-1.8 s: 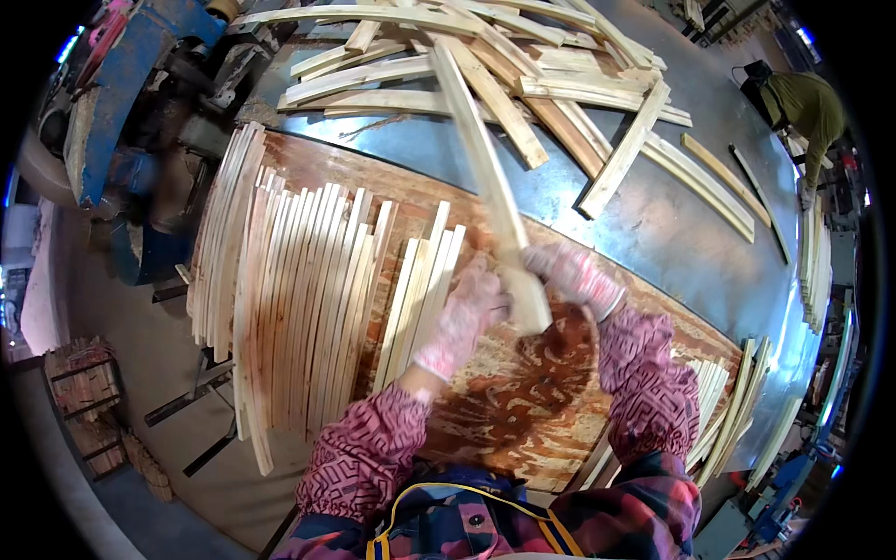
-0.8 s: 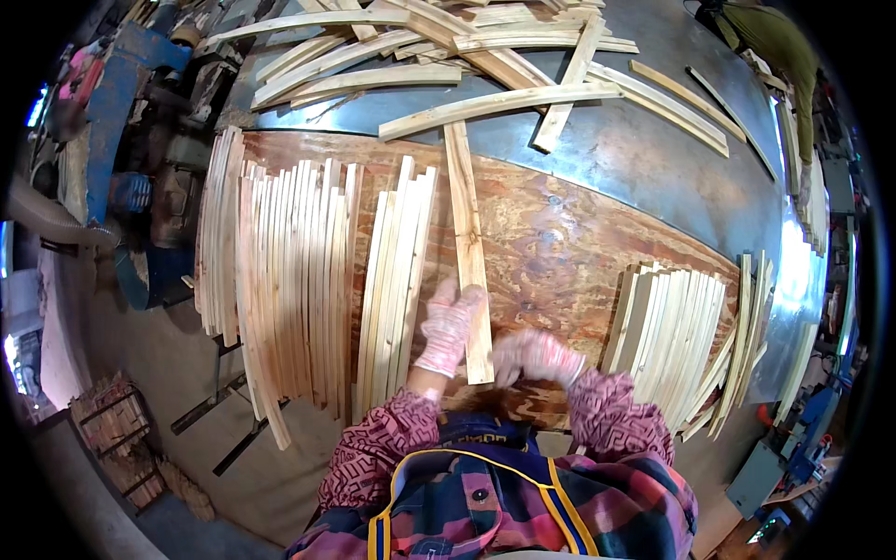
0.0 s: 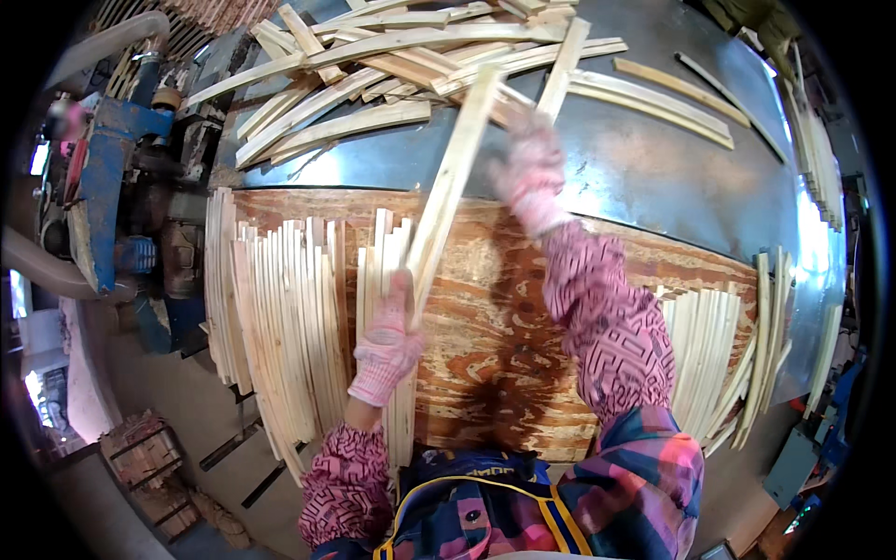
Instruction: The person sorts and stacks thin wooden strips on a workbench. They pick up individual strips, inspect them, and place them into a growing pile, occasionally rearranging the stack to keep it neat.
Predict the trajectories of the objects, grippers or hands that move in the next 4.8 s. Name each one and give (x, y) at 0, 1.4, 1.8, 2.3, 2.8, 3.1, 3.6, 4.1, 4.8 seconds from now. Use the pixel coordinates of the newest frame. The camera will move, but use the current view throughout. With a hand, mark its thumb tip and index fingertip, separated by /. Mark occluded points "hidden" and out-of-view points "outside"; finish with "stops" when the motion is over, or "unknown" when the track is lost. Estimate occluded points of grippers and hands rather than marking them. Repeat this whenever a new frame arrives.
long pale wooden strip: hidden (499, 88) (503, 195) (446, 296) (449, 310) stops
light wooden strip: hidden hidden hidden (479, 123) (499, 316) (486, 343) (285, 364) (259, 327) hidden
reddish wooden strip: (434, 73) (434, 73) (434, 73) (493, 133) (524, 364) (539, 385) (504, 370) (488, 409) (408, 356)
left hand: (426, 321)/(417, 281) (436, 379)/(420, 348) (508, 280)/(516, 271) (443, 413)/(417, 387) (509, 373)/(502, 345) (491, 396)/(485, 364) (328, 412)/(312, 392) (285, 394)/(264, 370) (429, 398)/(425, 378)
right hand: (489, 159)/(522, 127) (579, 179)/(587, 139) (533, 194)/(542, 172) (556, 210)/(566, 168) (549, 405)/(529, 391) (563, 428)/(542, 423) (525, 420)/(507, 416) (499, 453)/(489, 435) (517, 276)/(540, 252)

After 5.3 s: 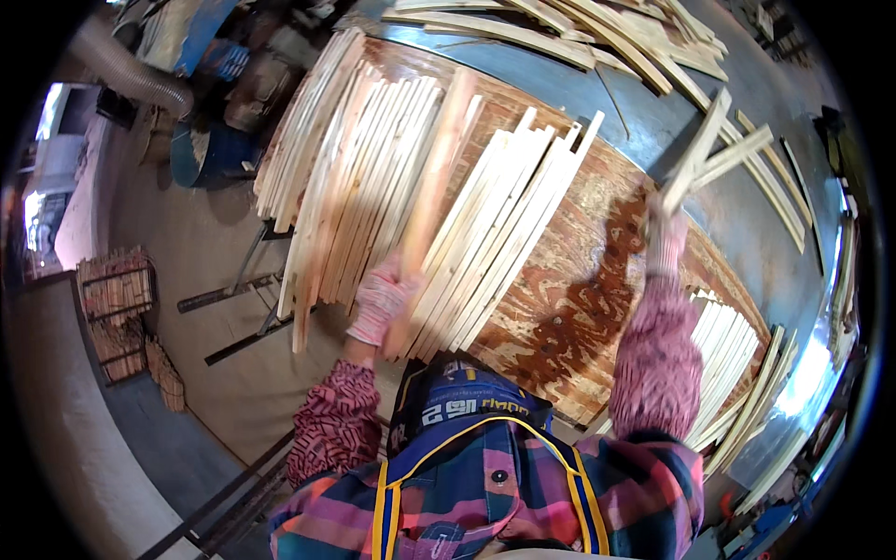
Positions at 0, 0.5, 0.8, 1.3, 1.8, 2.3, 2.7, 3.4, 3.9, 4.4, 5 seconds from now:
reddish wooden strip: (430, 207) (362, 197) (535, 275) (532, 257) hidden hidden hidden hidden hidden hidden hidden
pale knotted wooden strip: (696, 151) (624, 281) (612, 283) (601, 318) (565, 212) (599, 213) (770, 367) (735, 402) stops
tan wooden strip: hidden hidden hidden hidden (661, 87) (623, 146) (621, 149) (615, 233) (578, 219) hidden hidden
yellowish wooden strip: hidden hidden (743, 229) (743, 229) (743, 229) (743, 229) (743, 229) (747, 233) (685, 235) (566, 215) (540, 210)
yellowish wooden strip: hidden hidden hidden hidden (620, 40) (620, 40) (620, 40) (620, 40) (620, 40) (654, 82) (629, 260)
left hand: (421, 277)/(417, 254) (360, 258)/(350, 233) (499, 328)/(494, 285) (542, 344)/(549, 300) (535, 295)/(528, 264) (584, 282)/(587, 250) (604, 263)/(607, 228) (560, 311)/(565, 284) (571, 300)/(569, 260) (548, 276)/(546, 266) (539, 263)/(540, 248)
right hand: (653, 198)/(657, 201) (554, 332)/(561, 331) (556, 354)/(559, 345) (513, 407)/(521, 386) (671, 188)/(693, 176) (636, 263)/(630, 245) (738, 404)/(762, 397) (729, 216)/(739, 229) (630, 286)/(638, 256) (680, 160)/(695, 149) (576, 344)/(561, 329)

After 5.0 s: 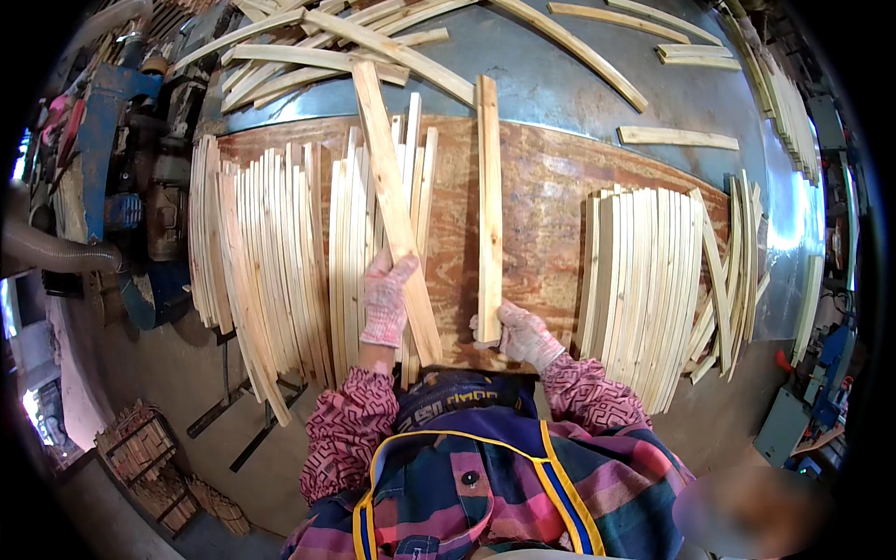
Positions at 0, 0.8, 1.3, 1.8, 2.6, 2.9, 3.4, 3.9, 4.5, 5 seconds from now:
yellowish wooden strip: (395, 213) (415, 254) (415, 254) (415, 254) hidden hidden hidden hidden hidden hidden
yellowish wooden strip: (489, 210) (479, 201) (274, 287) (254, 247) (247, 259) hidden hidden hidden hidden hidden
whitish wooden strip: hidden hidden (435, 59) (481, 223) (431, 247) (428, 214) (423, 244) (254, 273) hidden hidden
pale wooden strip: hidden (359, 32) (359, 32) (359, 32) (459, 108) (503, 208) (498, 244) (420, 266) (427, 260) (432, 248)
left hand: (414, 259)/(412, 245) (487, 270)/(463, 237) (297, 325)/(278, 318) (266, 314)/(237, 294) (412, 310)/(388, 277) (418, 293)/(418, 281) (423, 297)/(407, 264) (278, 319)/(255, 298) (302, 306)/(274, 283) (389, 296)/(362, 273)
right hand: (499, 308)/(483, 302) (654, 178)/(675, 154) (499, 98)/(503, 74) (532, 299)/(499, 295) (519, 192)/(531, 170) (499, 279)/(494, 275) (499, 292)/(501, 269) (423, 323)/(436, 303) (438, 299)/(449, 284) (436, 191)/(445, 180)

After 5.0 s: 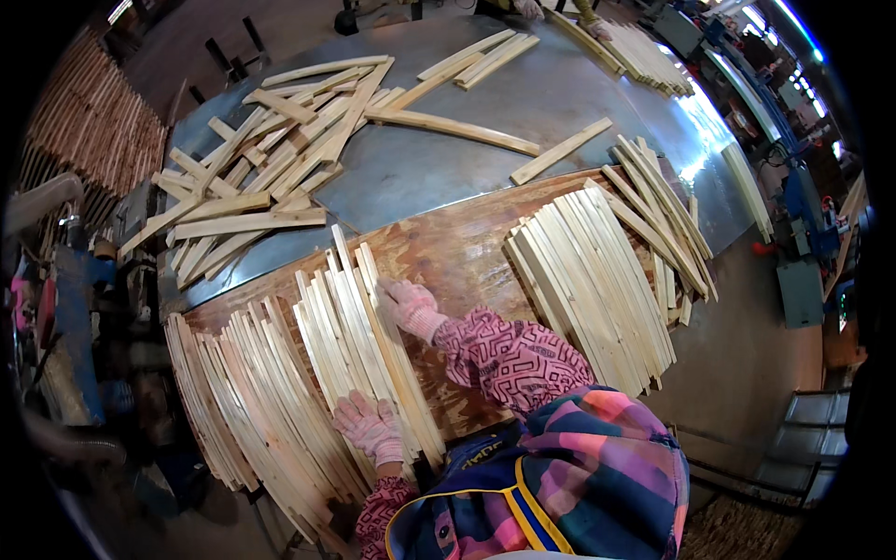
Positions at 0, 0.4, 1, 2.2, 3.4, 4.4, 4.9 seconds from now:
pale wooden strip: (399, 343) (399, 364) (399, 364) hidden hidden hidden hidden
light wooden strip: hidden hidden hidden (433, 343) (249, 435) hidden hidden
pinkish wooden strip: hidden (253, 217) (253, 217) hidden (236, 224) (299, 297) (260, 405)
tan wooden strip: hidden hidden hidden hidden (322, 171) (341, 184) (396, 231)
left hand: (383, 402)/(351, 392) (379, 393)/(352, 387) (381, 396)/(360, 385) (362, 413)/(338, 400) (292, 459)/(263, 450) (309, 382)/(296, 382) (294, 440)/(290, 429)
right hand: (382, 297)/(385, 285) (352, 250)/(349, 242) (315, 288)/(320, 277) (436, 361)/(431, 334) (316, 223)/(311, 207) (357, 203)/(345, 175) (438, 267)/(438, 232)

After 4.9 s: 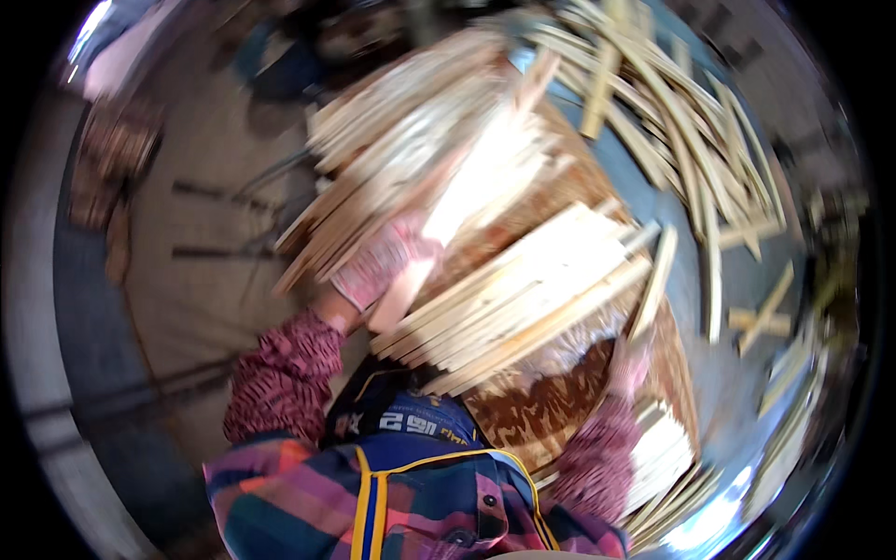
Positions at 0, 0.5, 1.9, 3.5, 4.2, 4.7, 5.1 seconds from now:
pinkish wooden strip: (462, 193) (281, 189) hidden hidden hidden hidden hidden
tan wooden strip: (654, 284) (619, 344) (573, 363) hidden hidden hidden hidden
light wooden strip: hidden hidden hidden (617, 325) (371, 188) hidden hidden
long stained wooden strip: hidden hidden hidden (729, 266) (709, 215) (651, 371) (642, 364)
left hand: (427, 243)/(434, 229) (288, 213)/(287, 213) (430, 316)/(442, 294) (558, 289)/(557, 275) (360, 254)/(357, 217) (432, 248)/(425, 202) (564, 364)/(572, 355)
right hand: (623, 332)/(654, 323) (572, 389)/(597, 405) (530, 400)/(545, 374) (586, 371)/(572, 371) (676, 306)/(687, 295) (560, 420)/(537, 408) (589, 382)/(578, 380)

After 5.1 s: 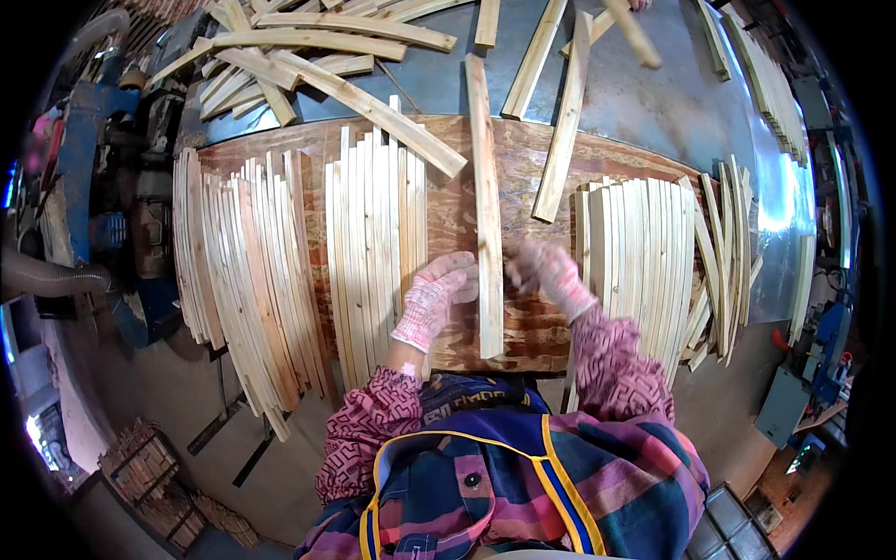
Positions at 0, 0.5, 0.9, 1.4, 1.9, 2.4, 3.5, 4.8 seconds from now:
long stained wooden strip: (487, 207) (526, 202) (546, 201) (545, 240) (521, 295) (508, 290) (497, 276) (388, 318)
pale pinkish wooden strip: (372, 109) (367, 109) (355, 124) (461, 234) (455, 253) (485, 277) (204, 248) hidden
left hand: (464, 269)/(469, 253) (433, 130)/(379, 117) (391, 140)/(364, 126) (452, 279)/(471, 275) (448, 268)/(472, 271) (456, 245)/(478, 218) (218, 279)/(205, 279) (337, 212)/(337, 175)
right hand: (506, 255)/(505, 260) (528, 226)/(510, 225) (567, 238)/(515, 224) (549, 268)/(520, 256) (554, 277)/(508, 275) (504, 337)/(501, 304) (525, 272)/(524, 274) (494, 339)/(453, 355)

